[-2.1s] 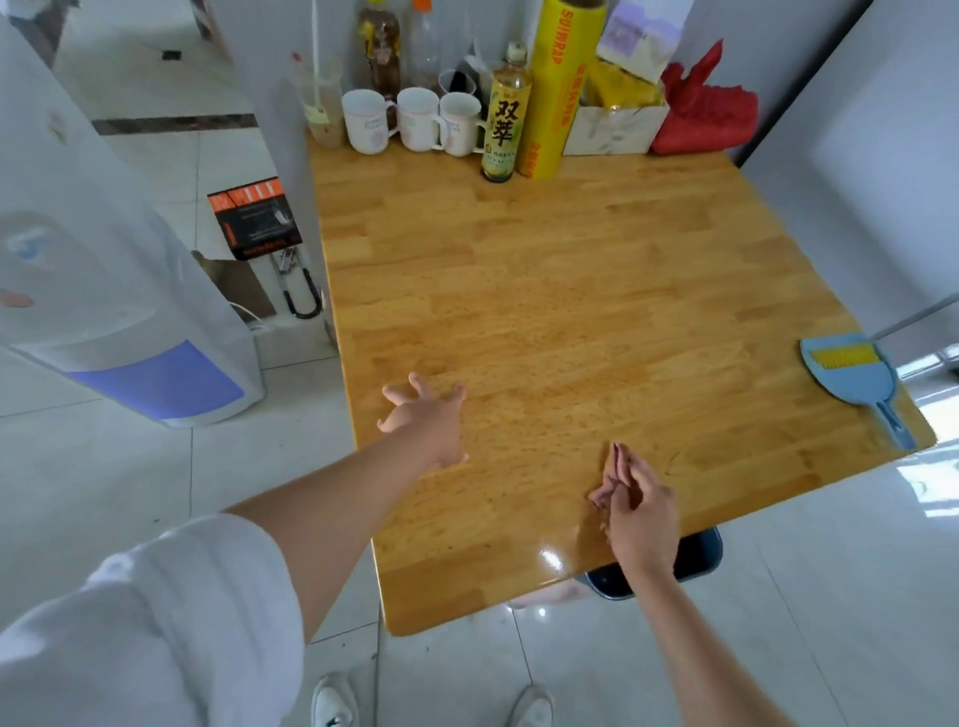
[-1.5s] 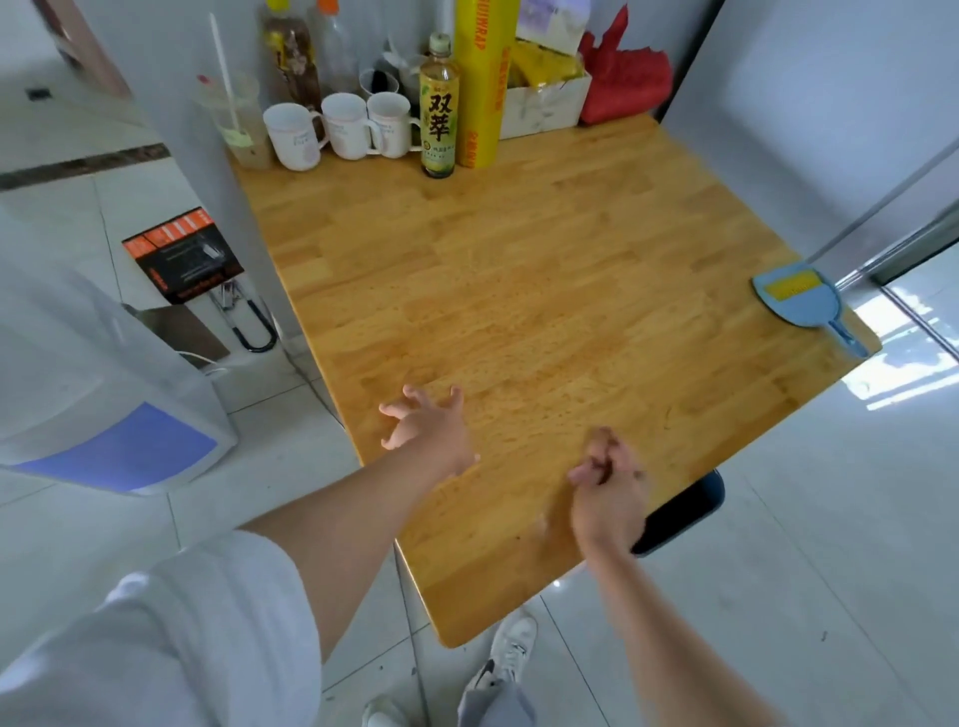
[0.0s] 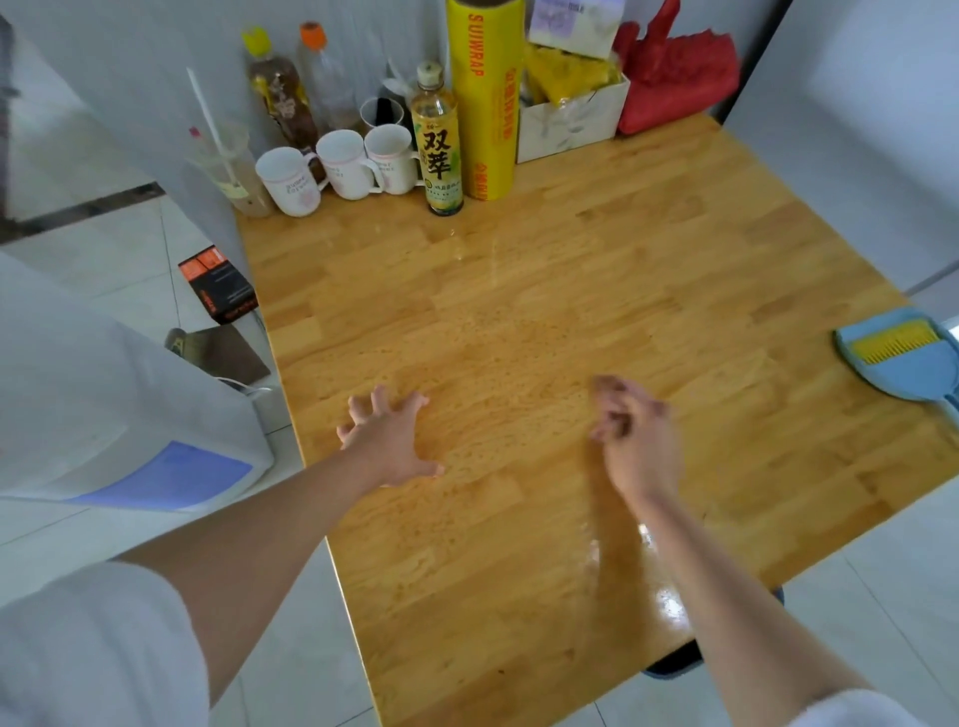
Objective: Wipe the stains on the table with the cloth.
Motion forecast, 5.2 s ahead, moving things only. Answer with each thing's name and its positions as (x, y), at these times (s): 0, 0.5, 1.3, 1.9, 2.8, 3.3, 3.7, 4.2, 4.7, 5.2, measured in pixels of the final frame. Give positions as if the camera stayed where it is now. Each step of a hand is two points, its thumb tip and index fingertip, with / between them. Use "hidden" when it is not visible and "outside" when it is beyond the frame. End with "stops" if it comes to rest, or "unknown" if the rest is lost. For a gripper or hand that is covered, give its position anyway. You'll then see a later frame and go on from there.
small pink cloth: (608, 412) (489, 432) (557, 505) (337, 621) (368, 527) (328, 449) (388, 403) (413, 368) (397, 359) (438, 348)
left hand: (446, 471)/(424, 396) (443, 469)/(424, 398) (396, 464)/(422, 394) (407, 469)/(422, 391) (404, 472)/(422, 395) (384, 383)/(415, 376) (367, 321)/(383, 275) (375, 323)/(390, 264) (409, 309)/(426, 250) (415, 306)/(430, 249)
right hand: (613, 416)/(595, 393) (484, 442)/(468, 430) (562, 509)/(577, 473) (335, 639)/(314, 614) (367, 536)/(372, 501) (331, 468)/(324, 427) (386, 411)/(398, 386) (407, 384)/(409, 357) (399, 363)/(387, 350) (445, 357)/(436, 333)

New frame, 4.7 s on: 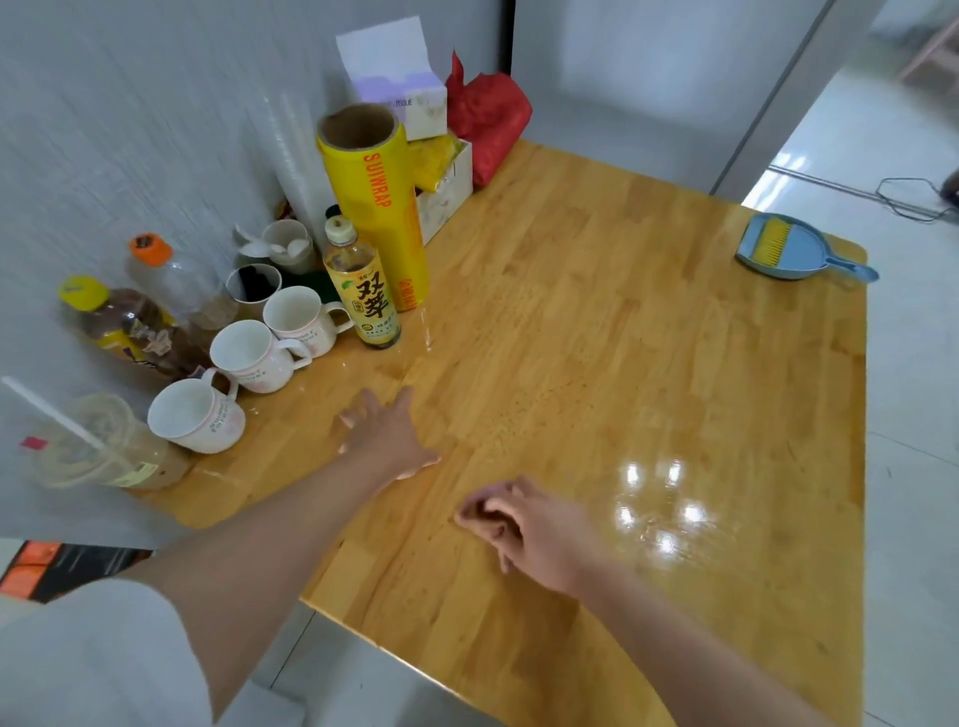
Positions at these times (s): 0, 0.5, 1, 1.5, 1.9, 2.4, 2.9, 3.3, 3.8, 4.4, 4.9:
small pink cloth: (489, 519) (506, 476) (503, 469) (498, 434) (508, 406) (492, 373) (478, 345) (444, 334) (456, 329) (462, 311) (495, 283)
yellow plastic wrap roll: (376, 207) (376, 207) (376, 207) (376, 207) (376, 207) (376, 207) (376, 207) (376, 207) (376, 207) (402, 219) (449, 179)
left hand: (442, 459)/(406, 390) (445, 452)/(407, 385) (446, 450)/(410, 381) (444, 449)/(409, 382) (445, 451)/(409, 380) (460, 402)/(442, 345) (446, 405)/(443, 344) (438, 406)/(426, 342) (438, 405)/(427, 345) (419, 170)/(372, 138) (473, 141)/(448, 128)
right hand: (493, 522)/(473, 518) (518, 479)/(493, 464) (519, 472)/(497, 465) (516, 438)/(489, 431) (520, 409)/(505, 407) (505, 377)/(489, 372) (490, 348)/(471, 341) (458, 334)/(438, 331) (463, 330)/(451, 321) (468, 296)/(453, 303) (500, 264)/(493, 288)

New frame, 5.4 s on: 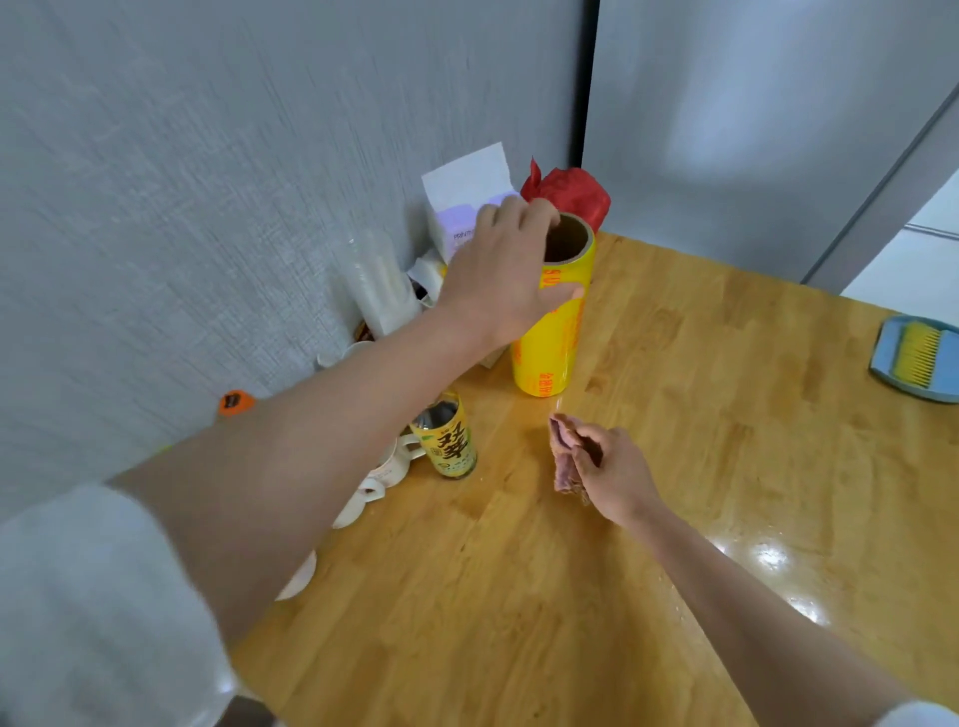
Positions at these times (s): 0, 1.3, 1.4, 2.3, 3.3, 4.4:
small pink cloth: (565, 454) (554, 440) (481, 509) (631, 556) outside (486, 647)
tea bottle with yellow-green label: (445, 435) (470, 372) stops
left hand: (581, 288)/(549, 231) (486, 355)/(469, 302) (490, 355)/(468, 290) (461, 623)/(456, 540) (463, 623)/(457, 542) (314, 649)/(336, 590)
right hand: (579, 441)/(562, 431) (557, 443)/(545, 414) (482, 517)/(465, 497) (636, 567)/(610, 555) outside (490, 649)/(477, 611)

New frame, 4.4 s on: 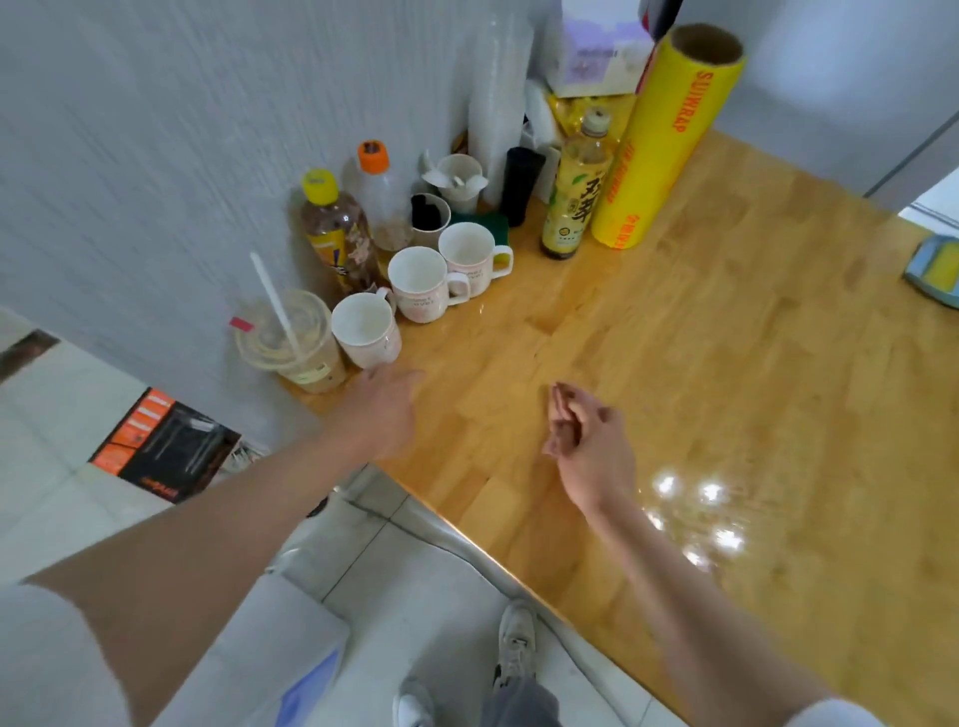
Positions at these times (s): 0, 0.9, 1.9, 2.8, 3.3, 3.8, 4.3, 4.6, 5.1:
small pink cloth: (560, 421) (470, 338) (428, 422) (404, 463) (433, 484) (541, 533) (645, 585) (858, 490) (945, 697)
clear plastic cup with straw: (292, 342) (292, 342) (306, 379) (453, 310) stops
left hand: (405, 406)/(422, 369) (388, 410)/(400, 393) (349, 407)/(296, 375) (407, 379)/(422, 368) (433, 439)/(433, 382) (540, 505)/(550, 440) (622, 547)/(606, 460) (630, 548)/(619, 463) (631, 552)/(620, 463)
right hand: (564, 423)/(555, 394) (476, 334)/(469, 313) (443, 423)/(422, 416) (411, 469)/(398, 454) (449, 498)/(441, 477) (549, 526)/(552, 497) (663, 596)/(655, 563) (878, 502)/(880, 480) (949, 699)/(950, 687)

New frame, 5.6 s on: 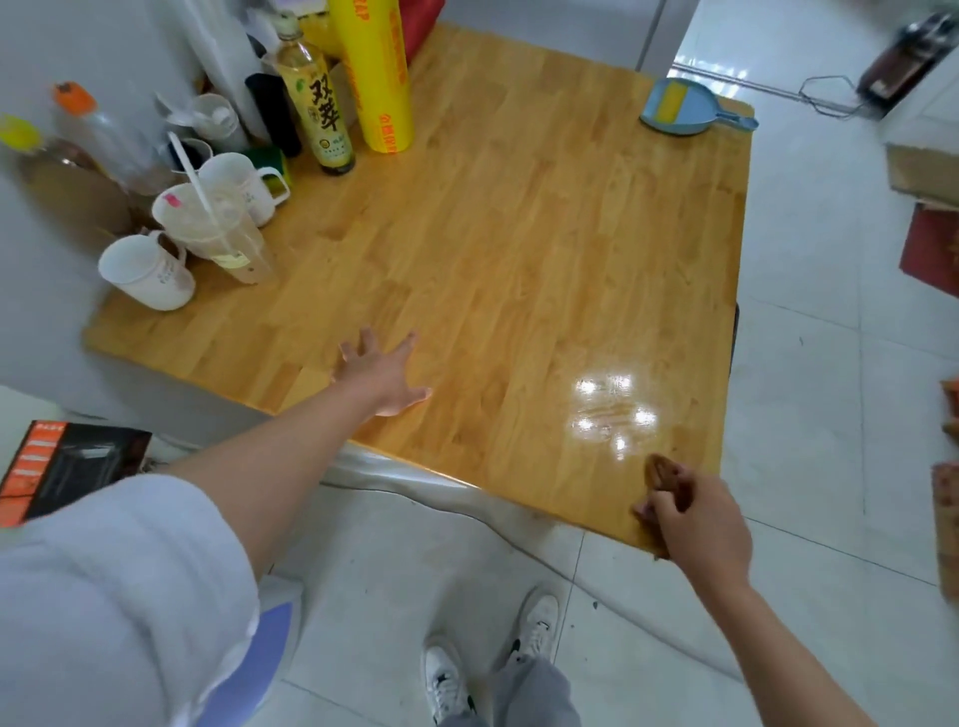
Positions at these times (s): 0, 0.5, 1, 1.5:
small pink cloth: (659, 486) (389, 396) (229, 354) (538, 451)
left hand: (431, 388)/(412, 327) (283, 379)/(290, 353) (221, 367)/(225, 360) (478, 435)/(503, 404)
right hand: (653, 498)/(655, 475) (397, 393)/(392, 377) (226, 360)/(233, 344) (536, 452)/(549, 432)

